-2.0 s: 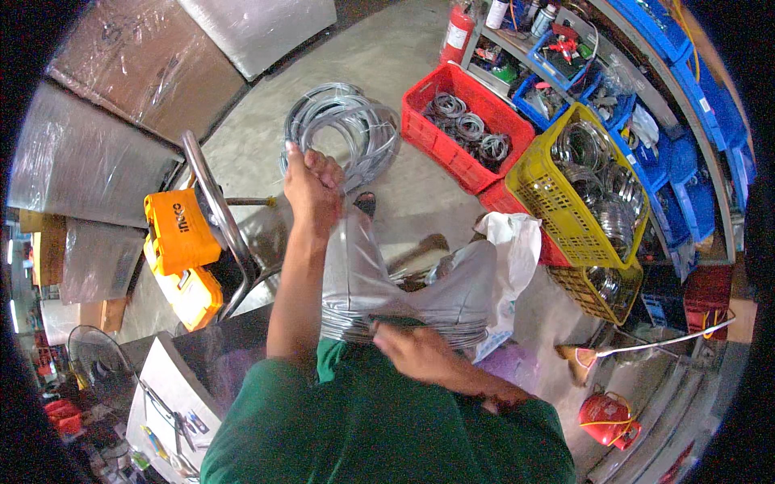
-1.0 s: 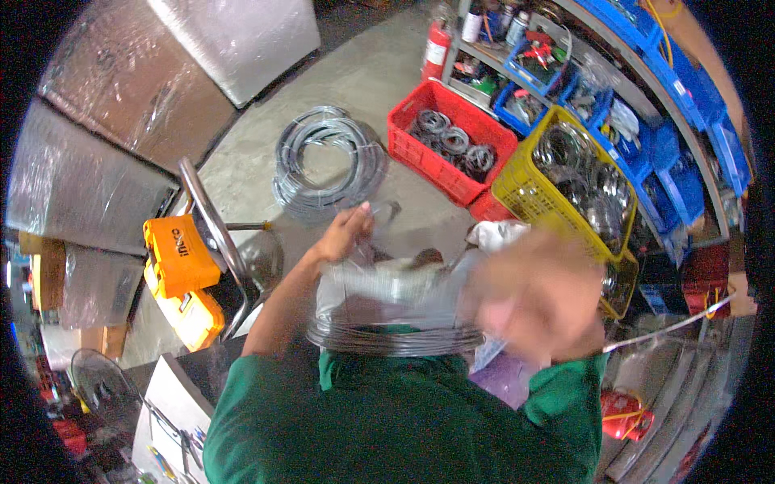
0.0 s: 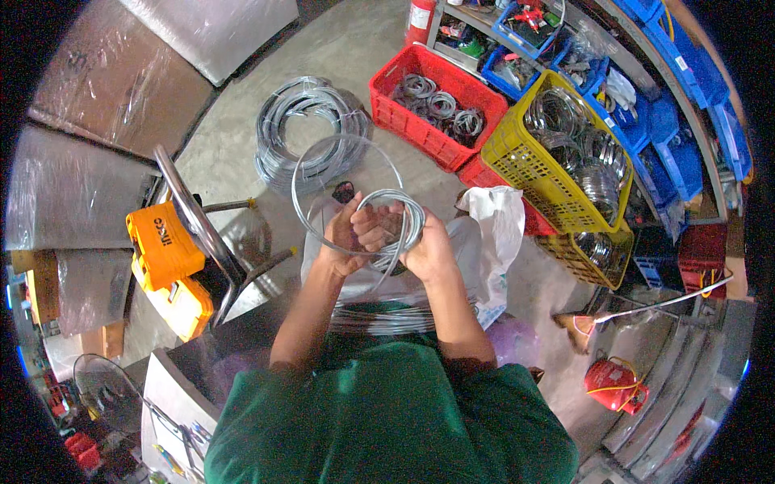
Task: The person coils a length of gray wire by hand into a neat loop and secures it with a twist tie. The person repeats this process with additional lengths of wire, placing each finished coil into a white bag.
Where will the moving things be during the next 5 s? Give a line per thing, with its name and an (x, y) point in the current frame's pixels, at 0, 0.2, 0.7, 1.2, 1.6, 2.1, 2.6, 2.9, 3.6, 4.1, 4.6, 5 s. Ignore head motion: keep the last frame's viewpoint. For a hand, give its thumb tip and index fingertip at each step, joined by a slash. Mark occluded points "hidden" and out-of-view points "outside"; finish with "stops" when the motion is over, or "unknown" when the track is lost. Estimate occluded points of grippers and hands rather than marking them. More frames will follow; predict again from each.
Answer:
small gray wire coil: (387, 225) (392, 230) (379, 230) (365, 248) (387, 273) (398, 289) (405, 235) (401, 220) (407, 222) (363, 196) (410, 230) (398, 264)
left hand: (354, 194)/(351, 224) (360, 197)/(360, 228) (346, 199)/(346, 231) (337, 224)/(334, 249) (350, 245)/(352, 284) (361, 257)/(354, 293) (359, 211)/(364, 251) (359, 203)/(372, 238) (379, 213)/(399, 235) (336, 171)/(348, 186) (390, 212)/(402, 234) (383, 243)/(410, 262)
right hand: (413, 205)/(394, 206) (426, 207)/(397, 210) (407, 251)/(402, 241) (551, 247)/(554, 234) (605, 222)/(612, 209) (620, 203)/(623, 192) (476, 214)/(458, 217) (432, 226)/(411, 228) (408, 246)/(397, 244) (385, 338)/(398, 336) (353, 313)/(363, 330) (435, 203)/(416, 218)

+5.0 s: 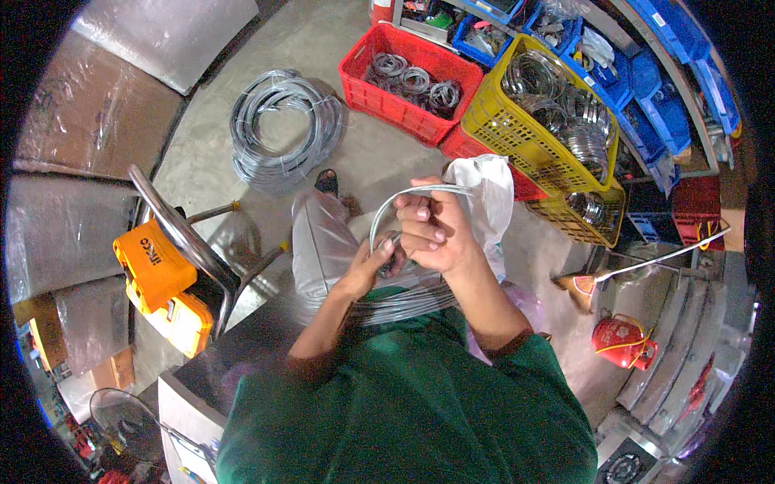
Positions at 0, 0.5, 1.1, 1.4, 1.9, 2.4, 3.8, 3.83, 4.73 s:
small gray wire coil: (390, 248) (404, 267) (398, 248) (386, 226) (381, 227) (391, 268) (401, 266) stops
left hand: (371, 229)/(402, 244) (383, 224)/(389, 246) (376, 194)/(387, 220) (352, 186)/(358, 214) (345, 189)/(351, 219) (356, 231)/(350, 268) (382, 219)/(386, 243) (380, 217)/(386, 241) (388, 226)/(382, 252)
right hand: (420, 180)/(401, 199) (407, 222)/(405, 203) (417, 200)/(410, 210) (418, 212)/(395, 223) (404, 233)/(412, 224) (440, 238)/(445, 221) (420, 233)/(416, 235) (420, 233)/(414, 238) (414, 256)/(420, 259)

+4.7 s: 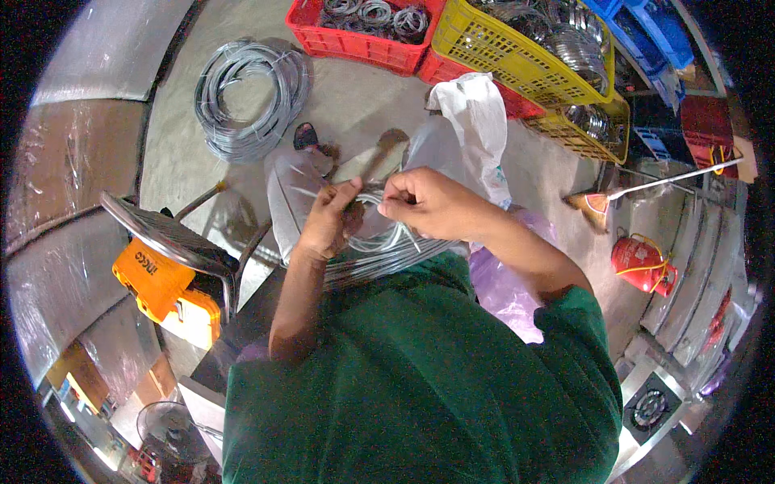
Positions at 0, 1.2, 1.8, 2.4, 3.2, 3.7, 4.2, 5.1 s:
small gray wire coil: (374, 223) (359, 212) (367, 226) (358, 227) (376, 222) (379, 212) stops
left hand: (352, 176)/(352, 206) (317, 204)/(322, 188) (344, 209)/(346, 181) (336, 220)/(352, 198) (357, 225)/(355, 192) (359, 218)/(362, 183) (367, 215)/(369, 183) (357, 215)/(372, 188)
right hand: (384, 206)/(393, 207) (368, 199)/(367, 180) (376, 214)/(376, 200) (367, 212)/(363, 200) (391, 214)/(391, 204) (396, 195)/(388, 185) (407, 196)/(398, 190) (396, 189)/(396, 181)

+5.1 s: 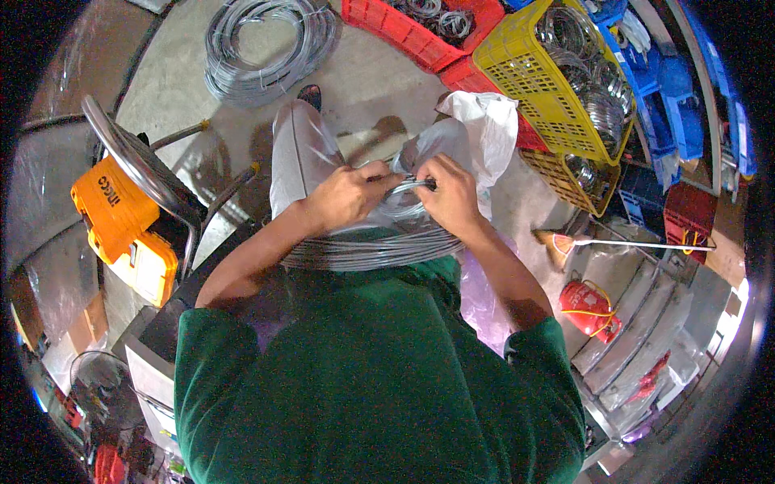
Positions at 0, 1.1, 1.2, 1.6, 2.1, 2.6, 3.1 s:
left hand: (375, 198)/(401, 176) (385, 188)/(392, 167) (388, 195)/(400, 177) (372, 200)/(387, 180) (362, 207)/(374, 185) (372, 197)/(375, 180) (358, 192)/(390, 172)
right hand: (422, 184)/(427, 177) (421, 204)/(427, 192) (424, 206)/(426, 195) (420, 199)/(418, 188) (419, 194)/(415, 183) (412, 193)/(410, 180) (405, 185)/(412, 173)

